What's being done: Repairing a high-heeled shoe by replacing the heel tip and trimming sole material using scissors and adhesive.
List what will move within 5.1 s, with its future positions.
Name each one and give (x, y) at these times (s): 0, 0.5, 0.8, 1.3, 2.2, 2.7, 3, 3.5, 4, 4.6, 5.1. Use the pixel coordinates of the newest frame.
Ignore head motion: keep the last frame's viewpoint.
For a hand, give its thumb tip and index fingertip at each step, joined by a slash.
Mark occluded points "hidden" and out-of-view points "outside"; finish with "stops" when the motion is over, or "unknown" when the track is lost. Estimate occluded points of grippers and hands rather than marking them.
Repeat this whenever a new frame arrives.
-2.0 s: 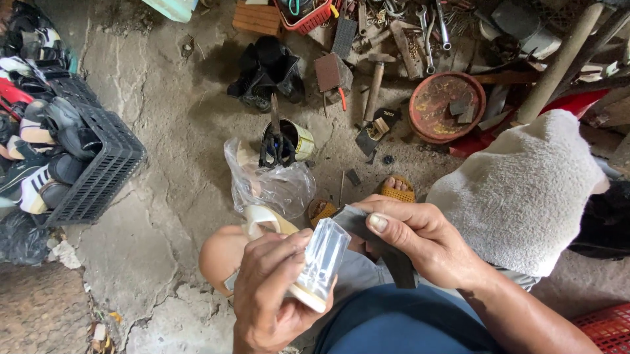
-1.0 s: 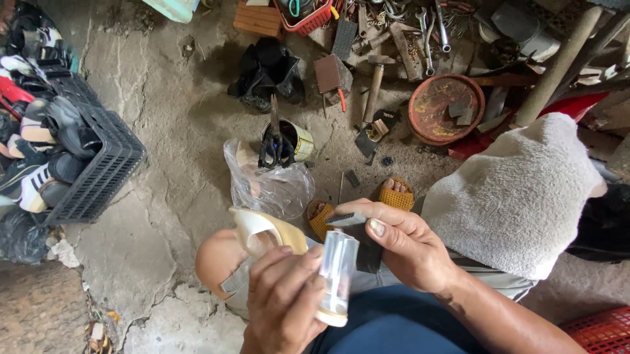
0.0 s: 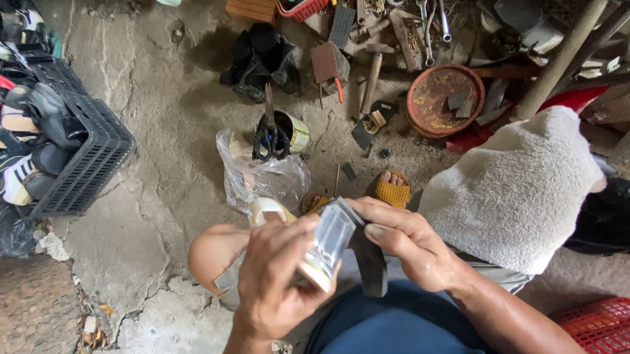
cream high-heeled sandal with clear heel: (300, 241) (308, 212) (308, 219) (301, 249) (297, 253) (310, 250) (324, 279) (330, 293) (312, 288) (316, 287) (323, 304)
dark gray rubber sole strip: (368, 251) (360, 241) (368, 241) (370, 256) (370, 252) (360, 245) (361, 238) (358, 210) (351, 222) (339, 205) (354, 187)
left hand: (342, 262)/(307, 233) (331, 228)/(312, 184) (345, 241)/(322, 206) (353, 271)/(338, 263) (351, 272)/(345, 279) (337, 268)/(307, 239) (333, 294)/(301, 251) (307, 263)/(306, 220) (286, 239)/(316, 231) (295, 240)/(325, 233) (301, 238)/(333, 235)
right hand: (377, 234)/(339, 210) (369, 213)/(337, 191) (371, 214)/(345, 191) (374, 240)/(349, 219) (377, 244)/(349, 227) (371, 235)/(350, 200) (373, 250)/(350, 216) (369, 248)/(357, 231) (367, 257)/(347, 238) (361, 248)/(357, 200) (366, 229)/(359, 208)

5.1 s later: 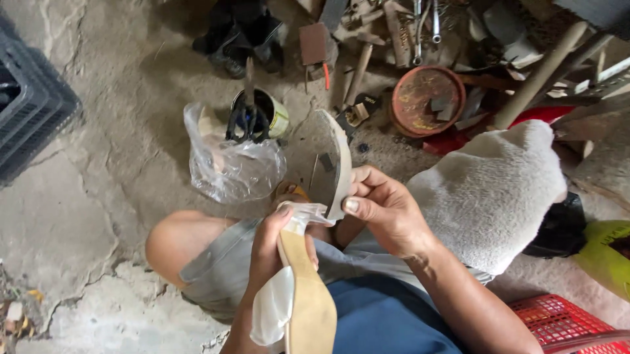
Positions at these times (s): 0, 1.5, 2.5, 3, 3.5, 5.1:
cream high-heeled sandal with clear heel: (297, 280) (307, 264) (312, 239) (297, 246) (314, 242) hidden
dark gray rubber sole strip: (341, 162) (341, 160) (416, 202) (411, 240) (353, 175) (420, 113)
left hand: (280, 211)/(312, 211) (282, 223)/(289, 193) (344, 258)/(322, 243) (346, 261)/(342, 268) (328, 257)/(311, 230) unknown
right hand: (349, 205)/(343, 185) (348, 213)/(341, 185) (362, 237)/(357, 211) (357, 237)/(343, 215) (354, 202)/(351, 226) (423, 123)/(430, 117)

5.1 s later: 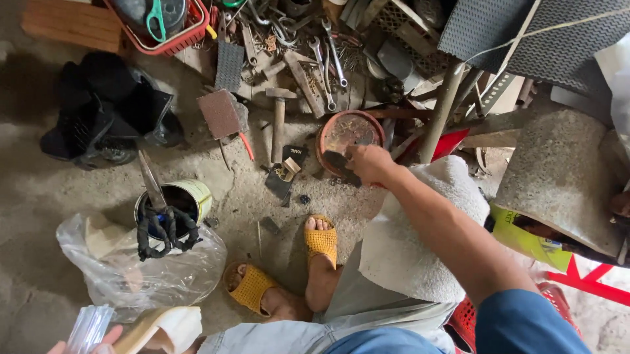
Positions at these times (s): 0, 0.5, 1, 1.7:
cream high-heeled sandal with clear heel: hidden hidden (155, 334) outside
right hand: (349, 167)/(351, 159) (379, 146)/(384, 121) (379, 154)/(369, 129) (368, 158)/(364, 144)

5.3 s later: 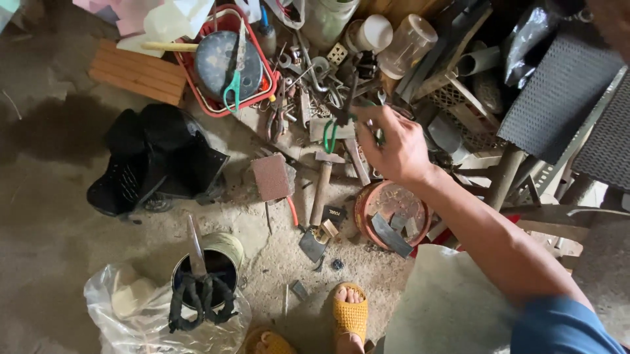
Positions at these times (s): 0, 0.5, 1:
scissors with thin dark green loop handles: (345, 118) (302, 116) (302, 116)
right hand: (357, 126)/(356, 118) (340, 171)/(330, 138) (419, 138)/(441, 117)

